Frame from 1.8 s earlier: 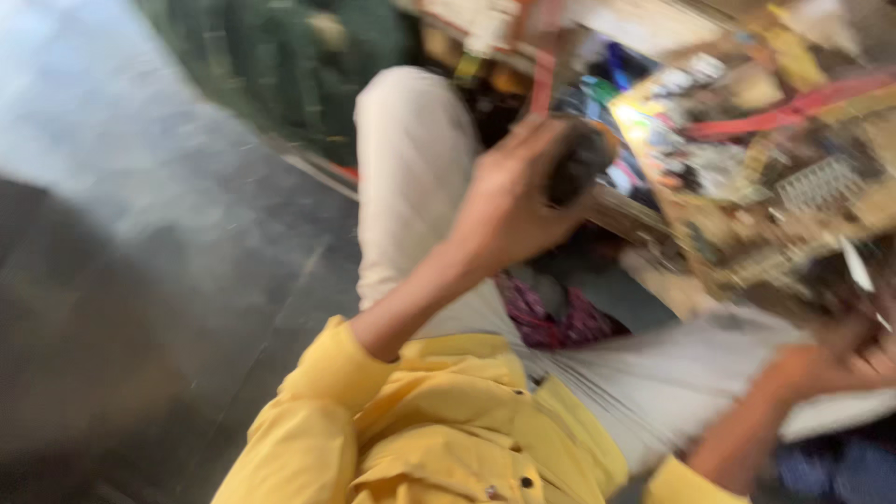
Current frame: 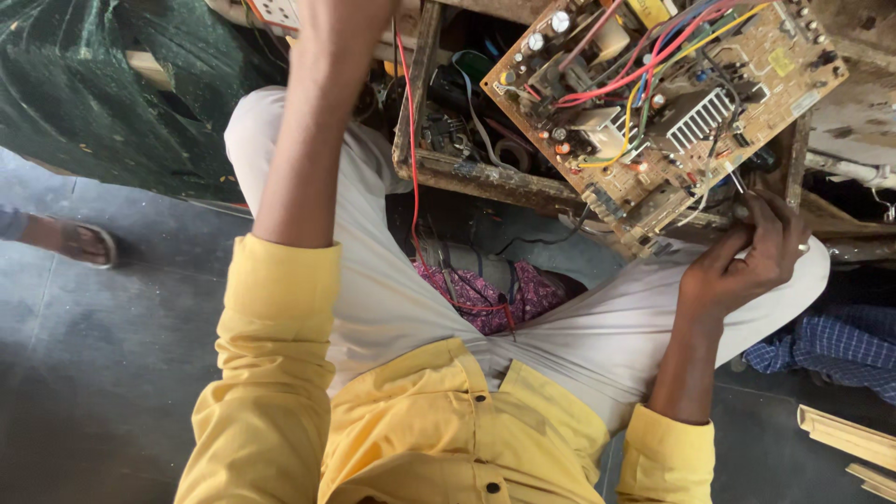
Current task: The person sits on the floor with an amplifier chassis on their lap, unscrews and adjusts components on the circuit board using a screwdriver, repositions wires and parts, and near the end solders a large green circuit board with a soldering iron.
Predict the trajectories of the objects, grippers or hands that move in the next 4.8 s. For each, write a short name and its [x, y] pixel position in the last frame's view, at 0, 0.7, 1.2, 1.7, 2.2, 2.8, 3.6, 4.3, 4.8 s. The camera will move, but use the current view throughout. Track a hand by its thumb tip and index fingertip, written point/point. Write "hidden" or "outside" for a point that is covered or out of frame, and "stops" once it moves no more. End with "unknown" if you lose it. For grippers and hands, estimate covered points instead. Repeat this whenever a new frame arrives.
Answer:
large circuit board with wires: [661, 98] [661, 98] [655, 100] [653, 99] [694, 135] [777, 104] [686, 58] [682, 60] [720, 115]
metal tweezers: [739, 183] [733, 191] [746, 191] hidden hidden [743, 221] stops
right hand: [747, 229]/[745, 197] [738, 211]/[745, 184] [729, 189]/[750, 168] [730, 186]/[754, 157] [778, 195]/[840, 176] [858, 198]/[875, 206] [809, 137]/[810, 143] [807, 132]/[810, 135] [851, 173]/[843, 170]

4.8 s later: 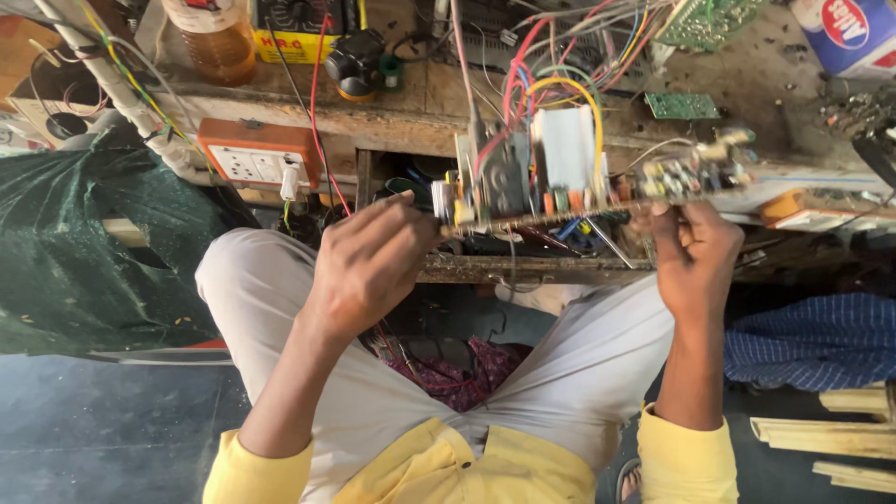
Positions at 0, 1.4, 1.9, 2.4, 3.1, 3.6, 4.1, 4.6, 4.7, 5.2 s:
large circuit board with wires: [577, 189] [528, 213] [523, 214] [518, 211] [509, 219] [510, 218] [510, 202] [515, 192] stops
left hand: [432, 241]/[424, 234] [503, 282]/[471, 240] [518, 253]/[512, 239] [515, 253]/[508, 238] [515, 252]/[512, 240] [514, 252]/[512, 242] [517, 243]/[508, 222] [523, 236]/[512, 213] stops
right hand: [662, 209]/[659, 208] [621, 213]/[640, 188] [568, 215]/[570, 187] [551, 218]/[568, 189] [541, 222]/[560, 204] [539, 221]/[560, 201] [574, 213]/[573, 199] [602, 215]/[556, 197] stops

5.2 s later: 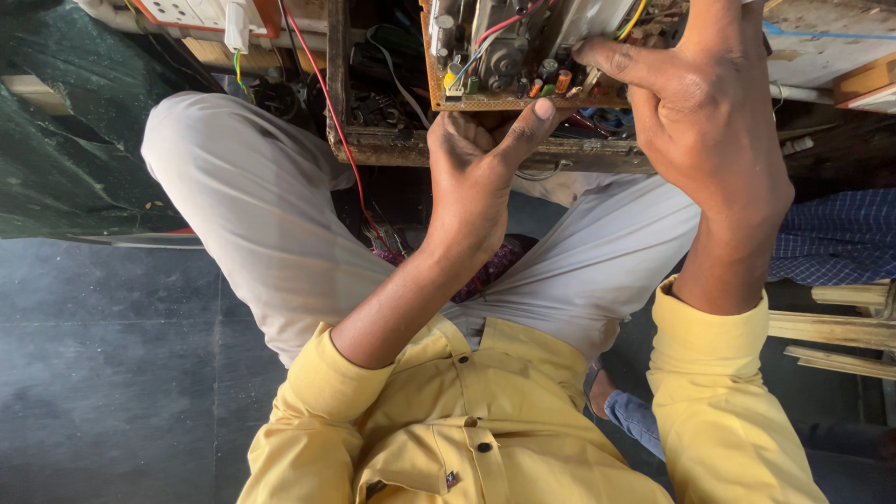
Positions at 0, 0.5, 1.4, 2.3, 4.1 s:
large circuit board with wires: [539, 49] [541, 54] [537, 48] [541, 44] [555, 79]
left hand: [545, 107]/[536, 73] [543, 111]/[532, 77] [538, 114]/[543, 88] [540, 110]/[538, 88] [581, 208]/[585, 204]
right hand: [650, 81]/[598, 56] [642, 85]/[594, 60] [623, 83]/[584, 68] [640, 64]/[597, 50] [721, 162]/[723, 156]

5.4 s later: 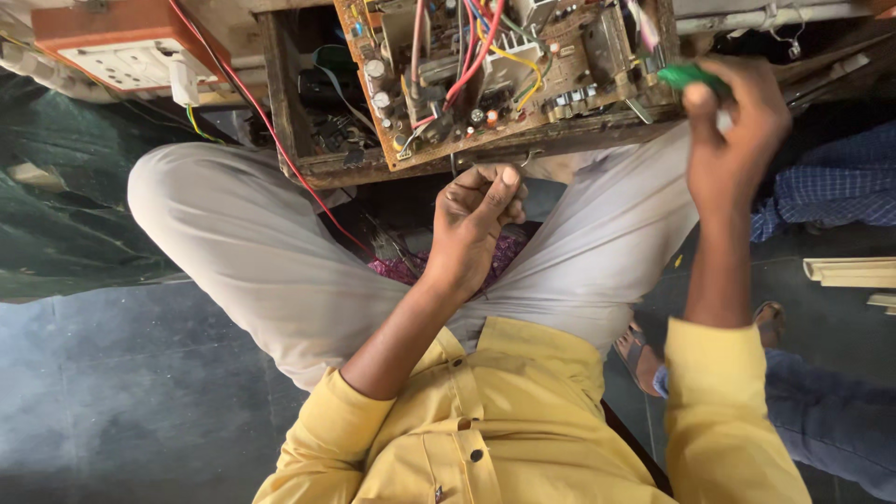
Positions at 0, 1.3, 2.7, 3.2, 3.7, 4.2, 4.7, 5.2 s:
large circuit board with wires: [497, 67] [497, 67] [497, 67] [497, 67] [497, 67] [505, 77] [514, 78] [519, 73]
green and yellow screwdriver: [683, 76] [633, 282] [571, 238] [563, 232] [550, 235] [556, 229] [562, 226] [553, 228]
left hand: [507, 177]/[516, 178] [510, 161]/[533, 164] [502, 140]/[530, 150] [494, 139]/[529, 136] [469, 140]/[497, 153] [476, 132]/[505, 140] [490, 131]/[517, 136] [500, 131]/[523, 124]
right hand: [691, 91]/[702, 71] [666, 353]/[702, 333] [591, 311]/[607, 296] [584, 305]/[592, 299] [565, 301]/[576, 292] [576, 301]/[592, 285] [576, 303]/[609, 278] [577, 311]/[611, 282]

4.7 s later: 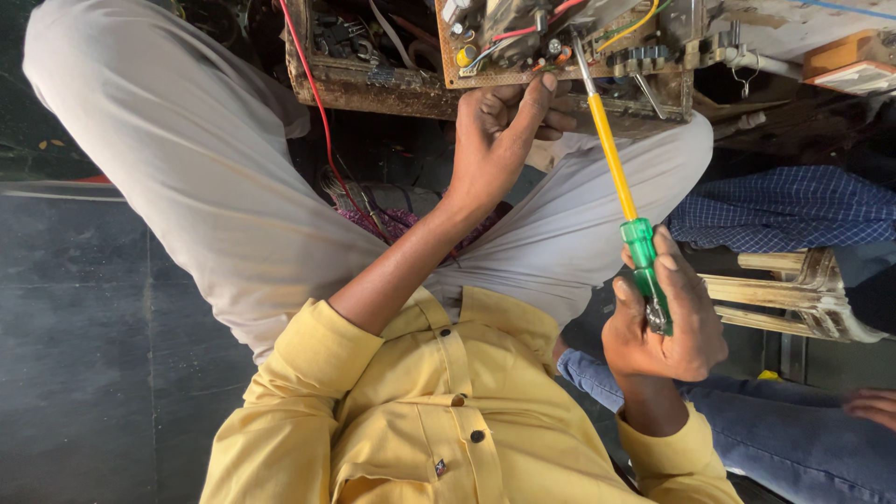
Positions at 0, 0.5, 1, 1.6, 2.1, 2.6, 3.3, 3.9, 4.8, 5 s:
large circuit board with wires: [567, 35] [575, 32] [571, 39] [566, 39] [549, 47] [561, 43] [551, 44] stops
green and yellow screwdriver: [624, 193] [624, 192] [631, 193] [639, 193] [644, 191] [653, 195] [662, 216] [666, 253] [661, 234] [661, 235]
left hand: [547, 83]/[563, 97] [556, 86]/[571, 86] [559, 87]/[573, 88] [560, 86]/[573, 88] [564, 92]/[572, 88] [529, 103]/[557, 85] [556, 98]/[579, 106] [529, 120]/[537, 133] [528, 170]/[537, 174] [530, 177]/[537, 177]
right hand: [622, 271]/[666, 250] [633, 278]/[677, 252] [649, 268]/[664, 243] [661, 267]/[677, 243] [660, 260]/[677, 242] [659, 251]/[675, 238] [677, 275]/[692, 261] [710, 306]/[725, 288] [747, 266]/[726, 254] [747, 268]/[729, 254]

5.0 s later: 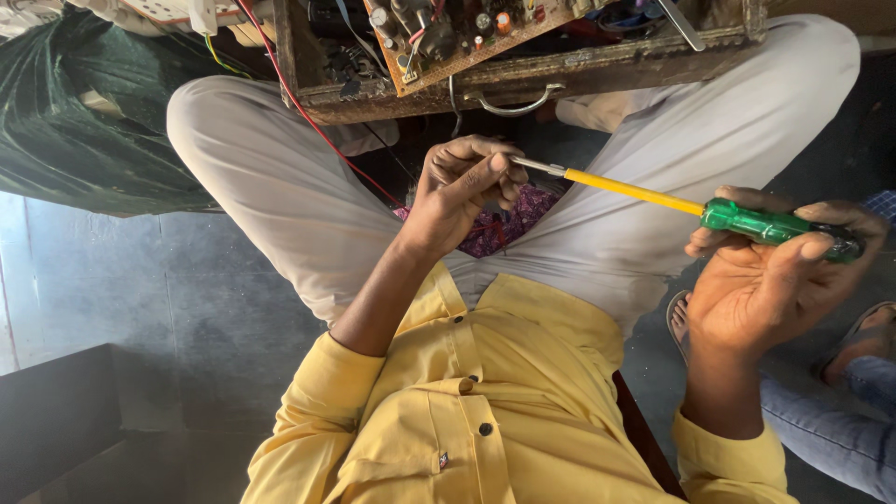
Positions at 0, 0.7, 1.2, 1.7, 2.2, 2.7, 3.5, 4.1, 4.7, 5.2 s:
large circuit board with wires: [465, 28] [465, 28] [465, 28] [465, 28] [465, 28] [514, 5] [518, 6] [520, 11] [524, 13] [509, 20]
green and yellow screwdriver: [686, 207] [687, 209] [674, 256] [654, 237] [671, 224] [684, 225] [689, 220] [612, 203] [580, 170] [582, 163]
left hand: [493, 159]/[509, 157] [495, 153]/[508, 152] [514, 161]/[523, 163] [501, 136]/[515, 140] [501, 129]/[496, 99] [463, 45]/[485, 7] [461, 46]/outside [452, 64]/[477, 16] [452, 49]/outside [444, 52]/outside
right hand: [816, 246]/[805, 226] [798, 255]/[805, 226] [638, 251]/[650, 222] [614, 224]/[620, 195] [645, 220]/[649, 191] [659, 220]/[667, 189] [665, 221]/[674, 189] [581, 171]/[598, 147] [548, 131]/[563, 111] [550, 123]/[565, 103]

